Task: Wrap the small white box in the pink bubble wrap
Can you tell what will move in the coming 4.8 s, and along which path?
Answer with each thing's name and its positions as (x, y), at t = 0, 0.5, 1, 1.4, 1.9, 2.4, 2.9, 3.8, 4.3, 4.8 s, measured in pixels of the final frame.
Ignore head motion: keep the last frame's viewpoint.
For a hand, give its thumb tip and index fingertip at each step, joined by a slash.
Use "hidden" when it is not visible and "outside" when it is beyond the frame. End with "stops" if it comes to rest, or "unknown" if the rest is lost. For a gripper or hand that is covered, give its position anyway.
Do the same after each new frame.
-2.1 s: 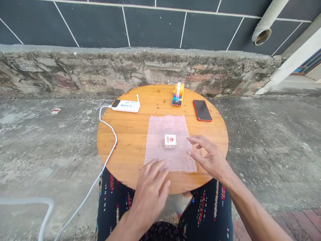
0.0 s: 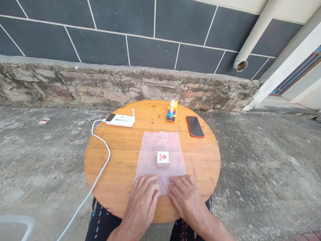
pink bubble wrap sheet: (161, 163) (161, 163) (161, 153) (162, 150) (161, 151) (160, 148) (161, 149) (163, 147) (168, 145) (167, 147)
left hand: (155, 191)/(159, 194) (152, 194)/(159, 192) (153, 171)/(158, 174) (154, 153)/(157, 155) (160, 171)/(169, 163) (160, 166)/(169, 159) (138, 164)/(134, 158) (149, 158)/(148, 160) (160, 160)/(163, 158) (160, 163)/(167, 160)
right hand: (173, 193)/(169, 192) (176, 196)/(171, 194) (179, 181)/(176, 166) (178, 155)/(177, 149) (178, 156)/(177, 149) (174, 162)/(165, 159) (167, 161)/(161, 160) (167, 162)/(160, 161) (169, 163)/(163, 159) (176, 162)/(169, 158)

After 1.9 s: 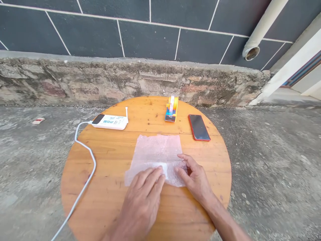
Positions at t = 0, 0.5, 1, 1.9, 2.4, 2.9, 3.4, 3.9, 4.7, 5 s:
pink bubble wrap sheet: (157, 161) (155, 159) (157, 158) (159, 156) (165, 154) (165, 157) stops
left hand: (154, 191)/(166, 180) (155, 184)/(167, 174) (127, 181)/(125, 171) (142, 170)/(141, 173) (156, 176)/(159, 172) (155, 180)/(164, 175) (154, 181)/(162, 179) stops
right hand: (178, 167)/(177, 156) (173, 180)/(161, 176) (165, 176)/(157, 175) (164, 176)/(156, 175) (167, 178)/(160, 174) (176, 178)/(167, 173) (184, 178)/(184, 176) (181, 179)/(187, 180) (177, 171)/(179, 169) (178, 170)/(184, 175)

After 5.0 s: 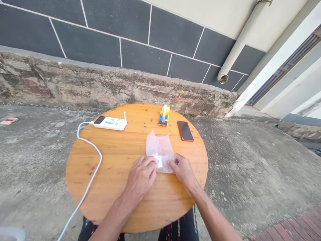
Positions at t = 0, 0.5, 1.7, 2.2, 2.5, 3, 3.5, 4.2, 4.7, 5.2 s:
small white box with red logo: (158, 162) (157, 165) hidden (157, 162) (158, 163) (158, 164) (158, 165) (159, 165) (158, 171) (156, 181)
pink bubble wrap sheet: (160, 153) (156, 150) (154, 148) (156, 152) (155, 152) (155, 151) (156, 152) (156, 151) (156, 156) (155, 166)
left hand: (151, 168)/(158, 167) (151, 169)/(157, 170) (154, 165)/(156, 166) (152, 164)/(156, 167) (153, 164)/(157, 167) (153, 164)/(157, 168) (152, 165)/(159, 160) (153, 163)/(160, 162) (153, 170)/(161, 170) (159, 189)/(164, 171)
right hand: (170, 162)/(174, 165) (161, 157)/(162, 161) (161, 168)/(153, 150) (170, 156)/(164, 155) (165, 151)/(158, 151) (158, 151)/(158, 156) (157, 152)/(153, 156) (160, 172)/(157, 157) (162, 176)/(157, 165) (160, 179)/(156, 172)

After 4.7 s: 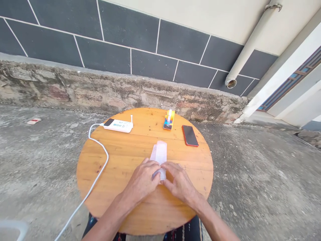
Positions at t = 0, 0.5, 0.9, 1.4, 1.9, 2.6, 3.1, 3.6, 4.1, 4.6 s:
small white box with red logo: (160, 174) (158, 184) (159, 187) (160, 195) (160, 193) (158, 184) (159, 180) (159, 169) (158, 169) (157, 177)
pink bubble wrap sheet: (160, 159) (158, 169) (157, 172) (158, 178) (158, 178) (159, 172) (159, 170) (159, 168) (157, 168) (157, 175)
left hand: (156, 172)/(164, 173) (161, 193)/(166, 174) (156, 193)/(164, 181) (149, 202)/(163, 188) (152, 198)/(163, 185) (158, 189)/(165, 181) (158, 179)/(158, 182) (155, 174)/(158, 162) (155, 161)/(155, 170) (152, 171)/(155, 167)
right hand: (165, 180)/(160, 168) (163, 183)/(158, 175) (163, 192)/(158, 179) (160, 173)/(159, 176) (160, 172)/(152, 169) (160, 191)/(158, 176) (161, 190)/(159, 172) (160, 176)/(158, 168) (161, 167)/(160, 160) (159, 183)/(159, 171)

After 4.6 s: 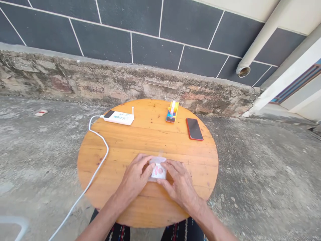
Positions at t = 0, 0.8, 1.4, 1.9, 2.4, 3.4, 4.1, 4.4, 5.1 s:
small white box with red logo: (159, 171) (158, 173) (158, 173) (158, 172) (158, 172) (156, 171) (158, 172) (158, 171) (162, 143)
pink bubble wrap sheet: (158, 169) (157, 170) (158, 171) (158, 170) (157, 171) (156, 170) (157, 172) (157, 171) (161, 144)
left hand: (153, 165)/(156, 161) (155, 180)/(162, 173) (155, 179)/(161, 174) (156, 180)/(162, 175) (156, 179)/(162, 174) (155, 178)/(157, 174) (152, 180)/(150, 155) (155, 178)/(152, 156) (158, 146)/(155, 131)
right hand: (161, 178)/(161, 165) (166, 157)/(164, 158) (163, 162)/(164, 163) (160, 157)/(163, 146) (160, 153)/(160, 148) (170, 183)/(155, 177) (160, 188)/(165, 156) (161, 182)/(165, 159) (163, 150)/(166, 133)

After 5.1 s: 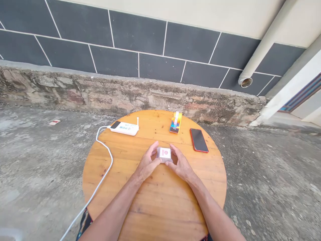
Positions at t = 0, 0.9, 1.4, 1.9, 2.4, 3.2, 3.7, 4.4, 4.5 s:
left hand: (162, 158)/(158, 142) (151, 163)/(155, 150) (153, 163)/(159, 151) (155, 164)/(164, 155) (156, 167)/(156, 145) (158, 163)/(158, 146) (153, 160)/(153, 145) (154, 164)/(157, 148) (153, 164)/(157, 148)
right hand: (167, 162)/(170, 145) (175, 166)/(174, 147) (173, 164)/(170, 150) (171, 168)/(169, 150) stops

